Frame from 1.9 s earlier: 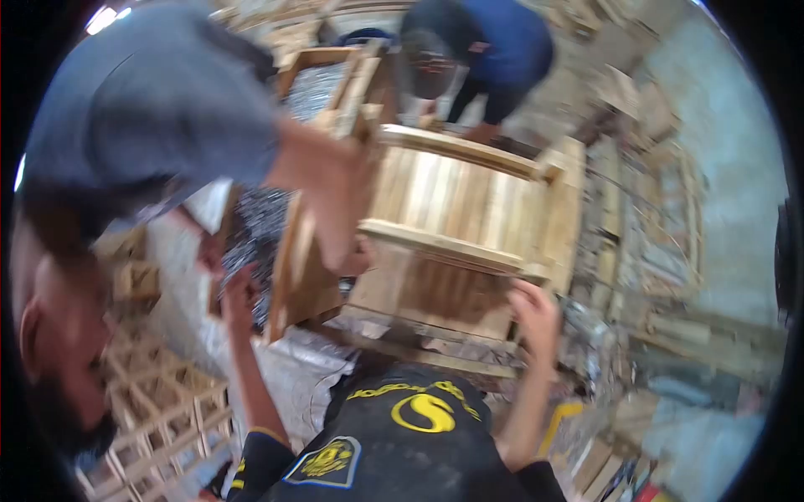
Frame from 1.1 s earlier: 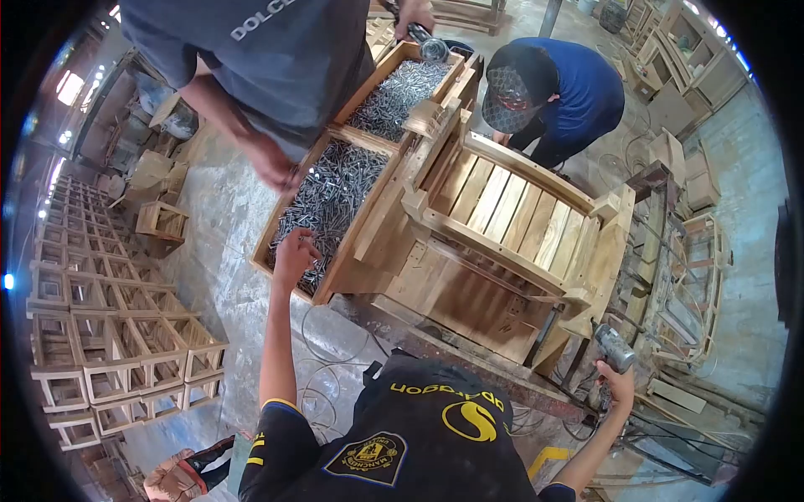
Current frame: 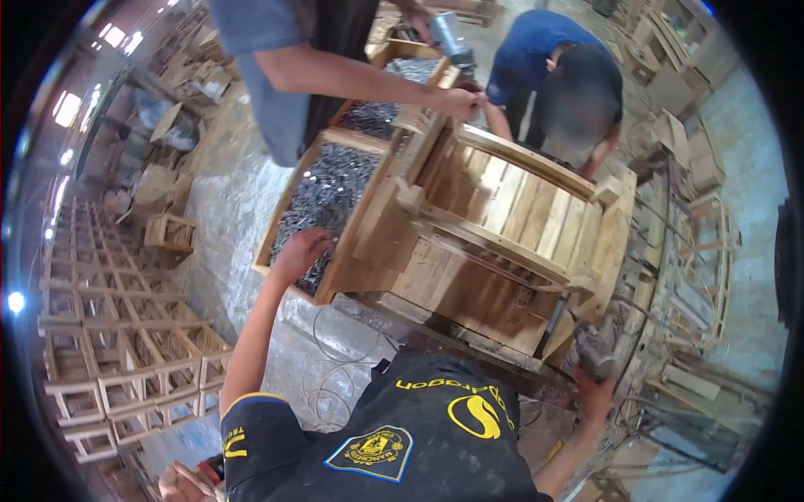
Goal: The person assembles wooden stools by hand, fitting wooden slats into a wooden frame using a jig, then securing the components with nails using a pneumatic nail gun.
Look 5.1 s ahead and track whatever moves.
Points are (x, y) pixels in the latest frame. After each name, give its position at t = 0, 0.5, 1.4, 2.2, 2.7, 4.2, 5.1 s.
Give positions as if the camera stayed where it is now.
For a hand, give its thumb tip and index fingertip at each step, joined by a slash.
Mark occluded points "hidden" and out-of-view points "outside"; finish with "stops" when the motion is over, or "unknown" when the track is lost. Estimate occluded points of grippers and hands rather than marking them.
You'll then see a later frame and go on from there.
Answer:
silver pneumatic driver gun: (595, 351) (554, 348) (523, 313) (570, 336) (589, 327) (555, 303) (551, 293)
left hand: (327, 248)/(327, 239) (327, 254)/(322, 246) (312, 253)/(308, 257) (548, 273)/(545, 282) (568, 279)/(572, 287) (504, 261)/(511, 266) (508, 257)/(513, 265)
right hand: (577, 368)/(586, 360) (541, 368)/(549, 362) (509, 338)/(518, 321) (556, 355)/(561, 345) (585, 343)/(591, 331) (549, 319)/(550, 309) (542, 314)/(541, 302)

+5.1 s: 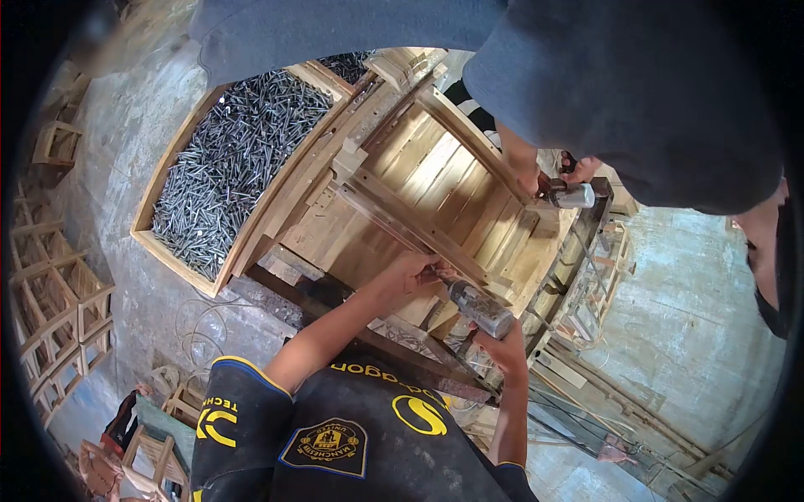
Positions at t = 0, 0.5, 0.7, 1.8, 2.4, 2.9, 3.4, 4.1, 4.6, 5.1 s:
silver pneumatic driver gun: (482, 309) (477, 296) (477, 281) (467, 240) (459, 241) (425, 220) (412, 191) (391, 171) (382, 172) (377, 173)
small wooden corner brace: hidden hidden hidden hidden hidden hidden hidden hidden (514, 174) (500, 185)
left hand: (439, 253)/(443, 263) (436, 243)/(446, 250) (438, 235)/(449, 239) (394, 259)/(393, 265) (387, 240)/(390, 252) (383, 182)/(386, 193) (372, 173)/(385, 179) (344, 204)/(353, 212) (370, 108)/(376, 113) (521, 208)/(511, 205)
right hand: (477, 335)/(476, 321) (472, 322)/(473, 309) (474, 307)/(478, 295) (472, 266)/(475, 254) (463, 271)/(461, 262) (430, 256)/(428, 236) (414, 222)/(416, 204) (401, 195)/(408, 188) (395, 197)/(402, 194) (471, 188)/(481, 194)

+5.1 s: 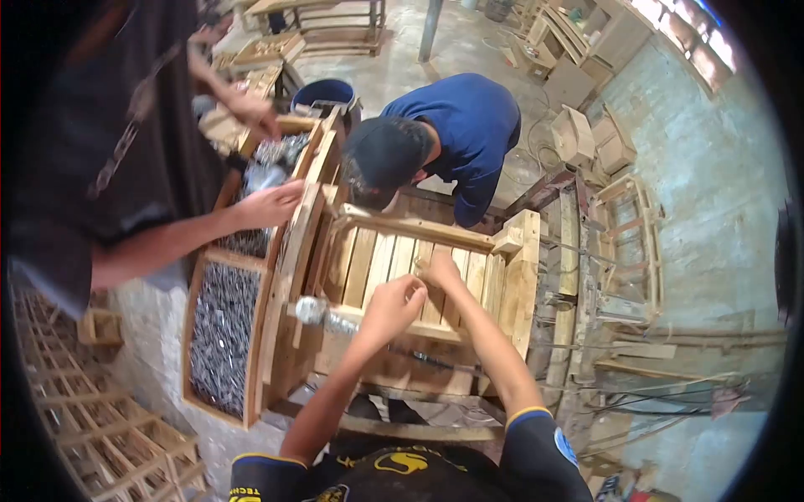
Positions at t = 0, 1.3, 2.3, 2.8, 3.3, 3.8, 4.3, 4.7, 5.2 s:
silver pneumatic driver gun: (314, 312) (314, 312) (314, 312) (314, 312) (314, 312) (314, 312) (317, 315) (315, 314) (397, 394)
small wooden corner brace: (422, 264) (499, 255) (492, 254) stops
left hand: (421, 288)/(417, 288) (455, 287)/(439, 282) (478, 329)/(472, 326) (480, 325)/(478, 323) (487, 255)/(480, 261) (498, 273)/(481, 275) (248, 241)/(243, 236) (266, 241)/(261, 232) (245, 208)/(248, 210)
right hand: (419, 270)/(433, 269) (485, 242)/(479, 246) (529, 329)/(530, 330) (525, 329)/(526, 331) (526, 328)/(527, 330) (522, 326)/(526, 324) (339, 351)/(351, 330) (322, 336)/(330, 333) (396, 420)/(404, 394)

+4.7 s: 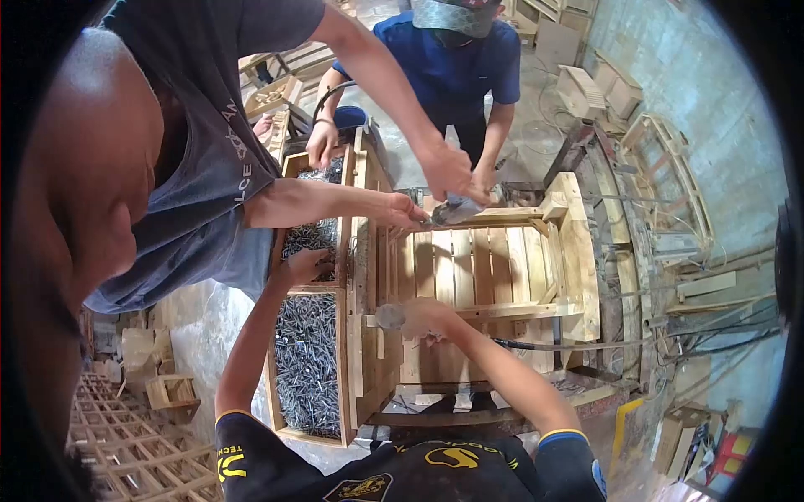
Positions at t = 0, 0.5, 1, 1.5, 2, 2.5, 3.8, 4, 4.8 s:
silver pneumatic driver gun: (396, 318) (493, 368) (591, 385) (556, 334) (543, 330) (546, 290) (548, 274) (548, 273) (545, 264)
handful of metal screws: hidden (305, 252) (297, 261) (290, 268) (416, 256) (527, 246) (539, 232) (539, 231) (490, 247)
left hand: (331, 264)/(324, 257) (304, 238)/(307, 239) (298, 244)/(308, 248) (291, 251)/(297, 255) (447, 311)/(446, 315) (528, 228)/(530, 241) (540, 225)/(544, 237) (541, 224)/(544, 236) (493, 236)/(500, 241)
right hand: (408, 335)/(414, 331) (496, 394)/(498, 366) (566, 416)/(573, 391) (534, 364)/(534, 341) (534, 354)/(529, 337) (537, 298)/(535, 290) (539, 275)/(539, 267) (539, 274)/(539, 267) (535, 265)/(537, 262)

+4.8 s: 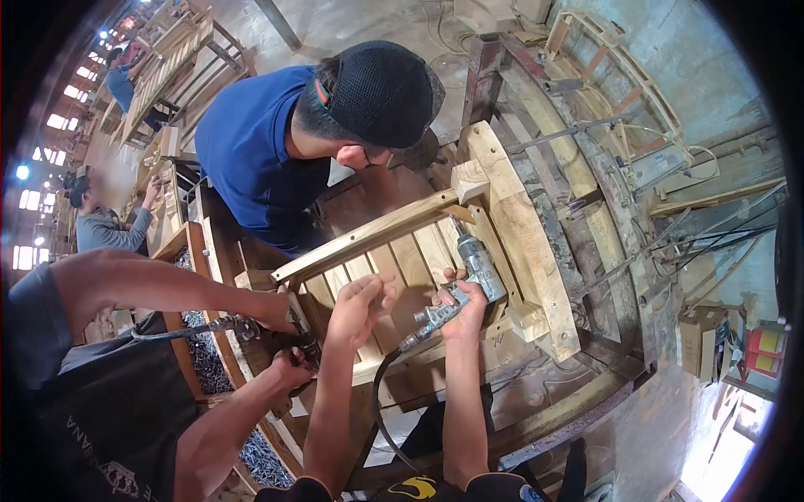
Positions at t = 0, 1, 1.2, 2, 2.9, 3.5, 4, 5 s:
silver pneumatic driver gun: (480, 267) (407, 317) (409, 308) (414, 303) (406, 301) (411, 255) (408, 249) (412, 314)
left hand: (380, 278)/(394, 278) (458, 242)/(435, 242) (462, 241)/(440, 245) (457, 229)/(440, 237) (453, 224)/(444, 218) (388, 204)/(381, 211) (390, 224)/(380, 217) (375, 263)/(385, 261)
right hand: (462, 283)/(464, 275) (421, 359)/(434, 321) (423, 351)/(435, 311) (429, 344)/(440, 307) (420, 311)/(434, 281) (398, 285)/(416, 267) (394, 284)/(415, 268) (411, 355)/(436, 322)

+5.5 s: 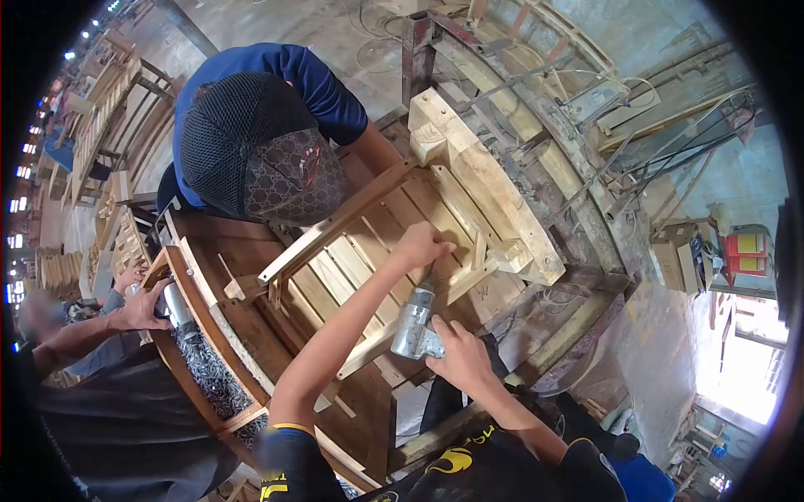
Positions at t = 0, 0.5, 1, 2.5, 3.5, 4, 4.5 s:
silver pneumatic driver gun: (413, 324) (430, 309) (433, 291) (552, 286) (428, 205) (424, 201) (426, 214)
handful of metal screws: (437, 255) hidden hidden (500, 287) (469, 240) (464, 235) (468, 255)
left hand: (452, 245)/(441, 253) (470, 252)/(464, 255) (443, 255)/(443, 254) (485, 282)/(493, 274) (461, 246)/(463, 240) (461, 245)/(465, 237) (468, 251)/(473, 240)
right hand: (431, 359)/(440, 317) (419, 333)/(443, 301) (422, 317)/(443, 296) (563, 312)/(559, 300) (449, 207)/(402, 170) (442, 203)/(399, 168) (437, 208)/(400, 183)

